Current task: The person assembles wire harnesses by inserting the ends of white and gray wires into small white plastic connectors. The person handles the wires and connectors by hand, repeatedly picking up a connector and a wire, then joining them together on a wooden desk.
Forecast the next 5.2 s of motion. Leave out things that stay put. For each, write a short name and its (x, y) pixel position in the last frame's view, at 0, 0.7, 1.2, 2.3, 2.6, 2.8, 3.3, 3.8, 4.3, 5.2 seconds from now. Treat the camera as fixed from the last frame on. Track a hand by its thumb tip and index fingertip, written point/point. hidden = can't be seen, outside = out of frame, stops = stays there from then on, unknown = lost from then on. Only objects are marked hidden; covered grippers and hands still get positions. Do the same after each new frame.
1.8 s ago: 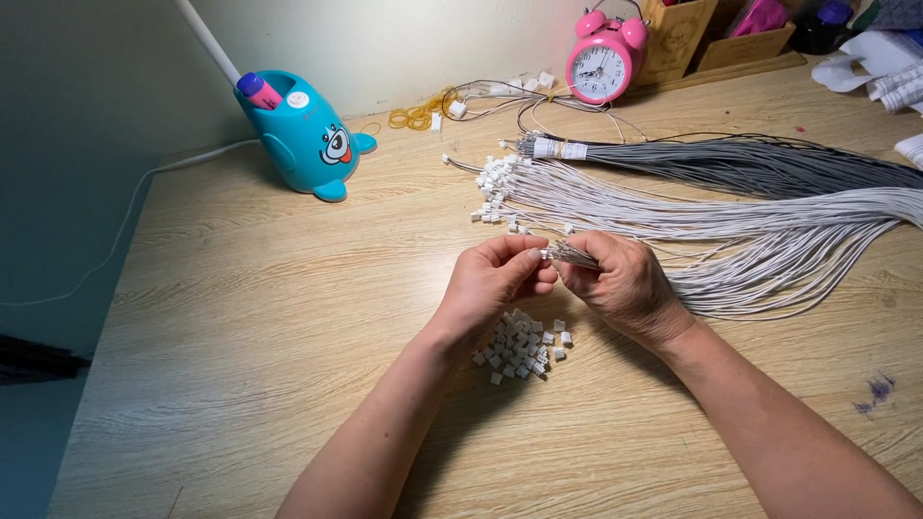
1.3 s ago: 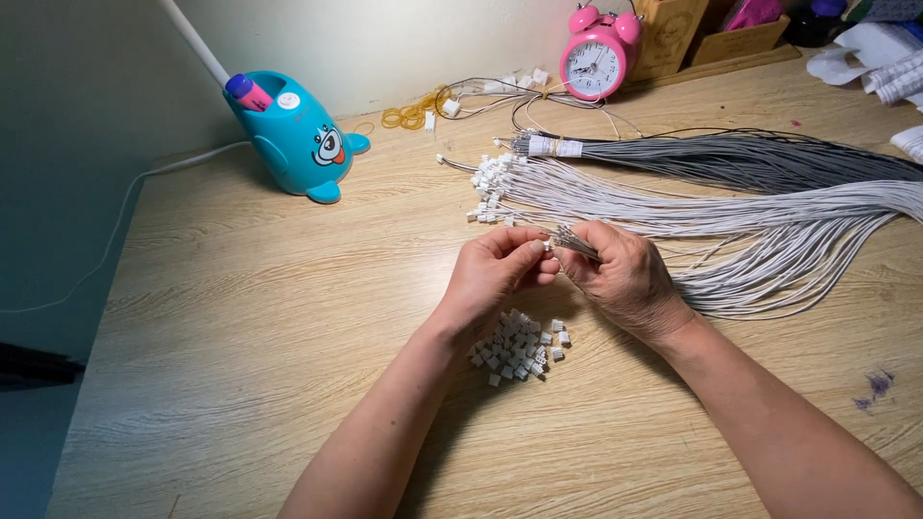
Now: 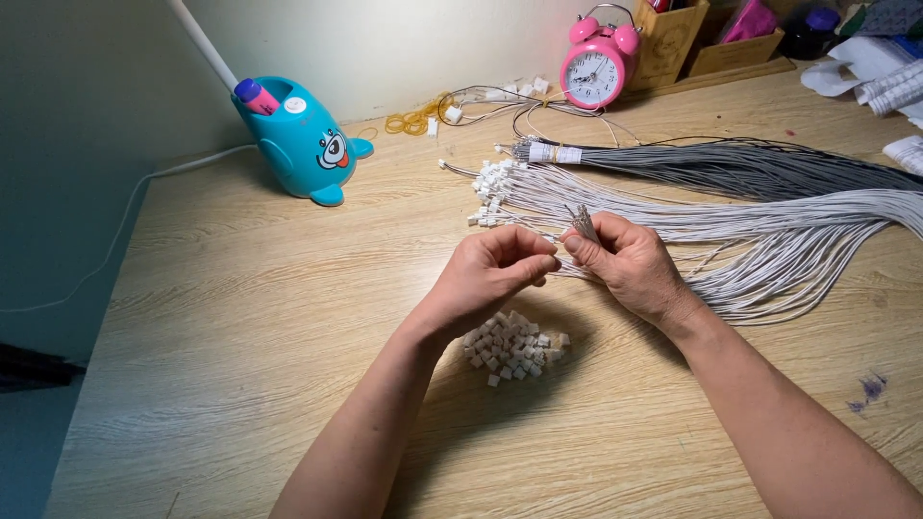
small white plastic connector: hidden hidden hidden hidden (524, 240) (529, 240) (535, 243) (536, 245) (538, 245) (545, 247)
left hand: (555, 261)/(555, 251) (537, 243)/(538, 235) (543, 235)/(547, 227) (519, 238)/(533, 222) (524, 240)/(535, 226) (525, 239)/(535, 227) (533, 243)/(535, 233) (532, 250)/(535, 231) (531, 248)/(536, 234) (545, 245)/(546, 239)
right hand: (564, 242)/(571, 254) (562, 239)/(562, 237) (551, 253)/(557, 253) (570, 239)/(574, 241) stops

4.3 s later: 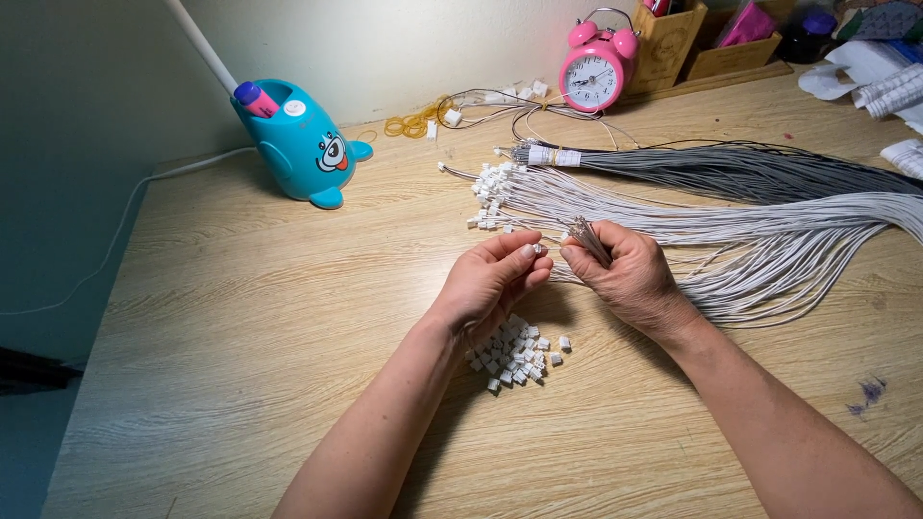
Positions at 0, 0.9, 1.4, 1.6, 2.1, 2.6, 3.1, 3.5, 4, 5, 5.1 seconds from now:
left hand: (531, 251)/(535, 237) (544, 248)/(546, 242) (534, 249)/(542, 236) (534, 252)/(542, 238) (538, 249)/(542, 238) (545, 250)/(550, 241) (520, 236)/(521, 221) (555, 239)/(552, 228) (547, 241)/(547, 249) stops
right hand: (567, 248)/(569, 243) (566, 248)/(571, 246) (568, 251)/(575, 256) (571, 250)/(575, 256) (564, 259)/(574, 254) (566, 257)/(573, 256) (565, 245)/(576, 257) (556, 257)/(567, 267) (560, 249)/(566, 251) stops

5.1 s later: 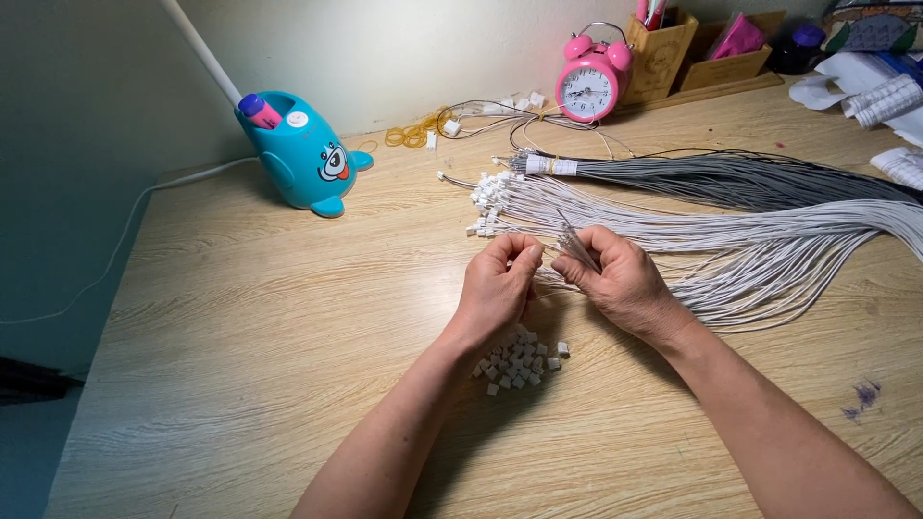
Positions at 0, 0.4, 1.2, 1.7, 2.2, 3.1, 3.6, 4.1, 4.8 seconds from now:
small white plastic connector: (562, 349) (562, 349) (544, 286) (532, 247) (536, 251) (538, 255) (540, 255) (548, 257) hidden
left hand: (537, 249)/(542, 254) (515, 260)/(517, 249) (556, 286)/(554, 274) (529, 253)/(533, 235) (533, 253)/(536, 242) (532, 252)/(538, 245) (532, 253)/(539, 245) (540, 255)/(546, 248) (515, 239)/(519, 225)
right hand: (556, 258)/(565, 258) (562, 253)/(569, 265) (569, 240)/(575, 256) (563, 258)/(568, 256) (567, 249)/(570, 259) (566, 257)/(573, 269) (567, 255)/(574, 267) (565, 260)/(574, 264) (554, 256)/(555, 275)

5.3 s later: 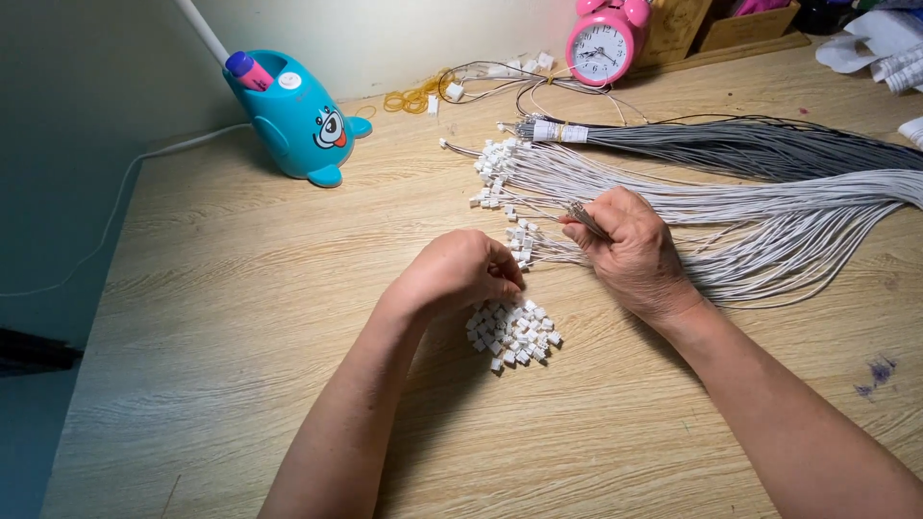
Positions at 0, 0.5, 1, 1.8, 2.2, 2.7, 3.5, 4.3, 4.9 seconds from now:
bundle of white wires: (728, 262) (729, 262) (727, 263) (735, 220) (746, 234) stops
left hand: (516, 295)/(518, 287) (529, 306)/(529, 295) (530, 310)/(537, 296) (533, 247)/(536, 239) (564, 205)/(566, 196) (557, 225)/(565, 218) (566, 164)/(574, 160) (543, 202)/(546, 205) (532, 202)/(544, 196)
right hand: (565, 225)/(570, 225) (568, 228)/(570, 218) (557, 233)/(563, 237) (560, 160)/(572, 166) (559, 204)/(570, 215) (566, 180)/(570, 196) (577, 185)/(592, 214) (565, 203)/(577, 207) (577, 202)/(583, 206)

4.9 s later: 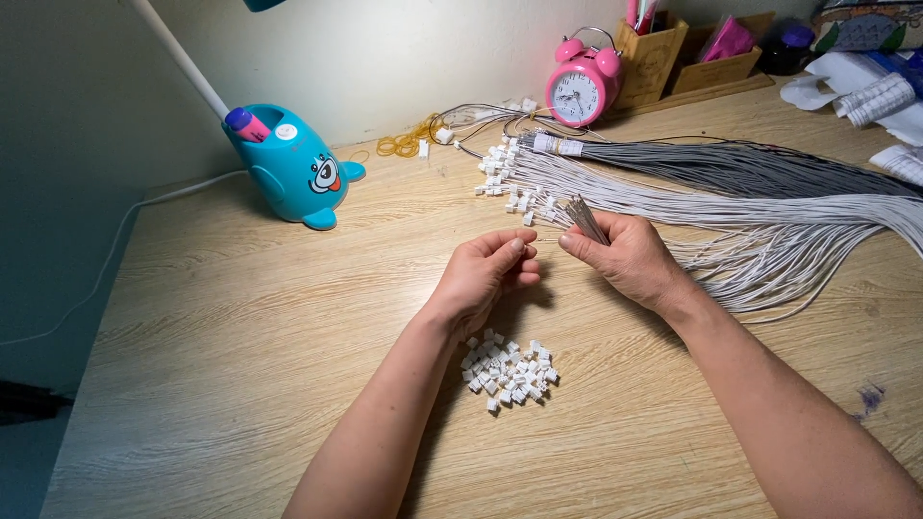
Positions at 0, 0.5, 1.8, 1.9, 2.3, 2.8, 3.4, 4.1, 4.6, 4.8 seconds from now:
small white plastic connector: (522, 245) (526, 247) (535, 251) (536, 251) (538, 250) (537, 253) (537, 254) (538, 253) stops
left hand: (521, 241)/(533, 235) (527, 246)/(532, 233) (534, 254)/(537, 238) (534, 255)/(537, 238) (536, 254)/(535, 234) (535, 255)/(538, 240) (536, 256)/(540, 241) (539, 257)/(540, 240) stops
right hand: (563, 241)/(570, 244) (562, 238)/(571, 246) (563, 247)/(579, 259) (564, 247)/(578, 260) (563, 252)/(575, 261) (563, 248)/(579, 259) (563, 254)/(576, 262) (559, 254)/(563, 254) (554, 258)/(560, 262) (553, 256)/(558, 261)

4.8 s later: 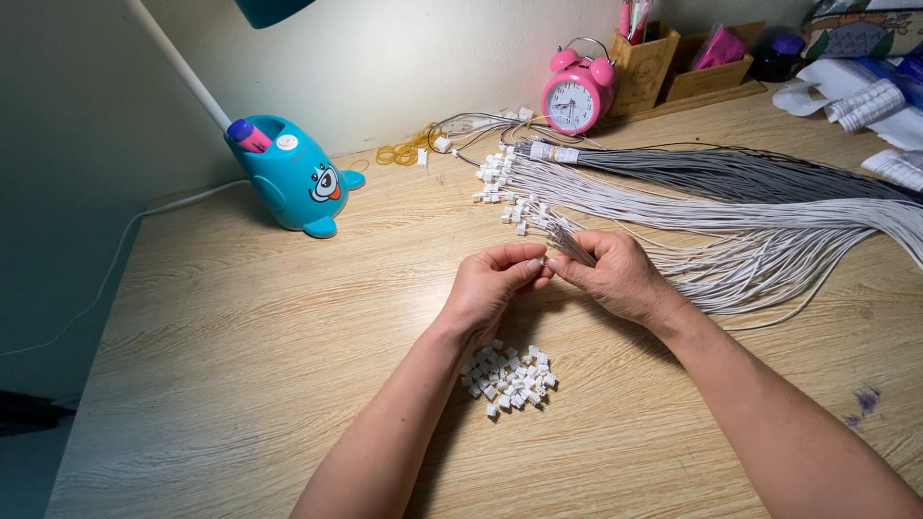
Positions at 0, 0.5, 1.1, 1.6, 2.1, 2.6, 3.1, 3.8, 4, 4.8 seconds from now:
small white plastic connector: hidden hidden hidden hidden hidden hidden (553, 340) (530, 248) (529, 248) (534, 255)
left hand: (541, 264)/(543, 249) (507, 243)/(517, 235) (552, 249)/(547, 242) (540, 251)/(539, 251) (539, 330)/(542, 319) (545, 363)/(542, 357) (546, 345)/(548, 341) (529, 247)/(531, 237) (527, 249)/(526, 235) (534, 262)/(533, 239)
right hand: (550, 262)/(555, 266) (559, 243)/(565, 250) (547, 260)/(564, 275) (550, 252)/(560, 258) (562, 243)/(573, 261) (560, 247)/(568, 259) (560, 245)/(568, 260) (555, 247)/(571, 270) (556, 248)/(570, 266) (556, 256)/(570, 270)

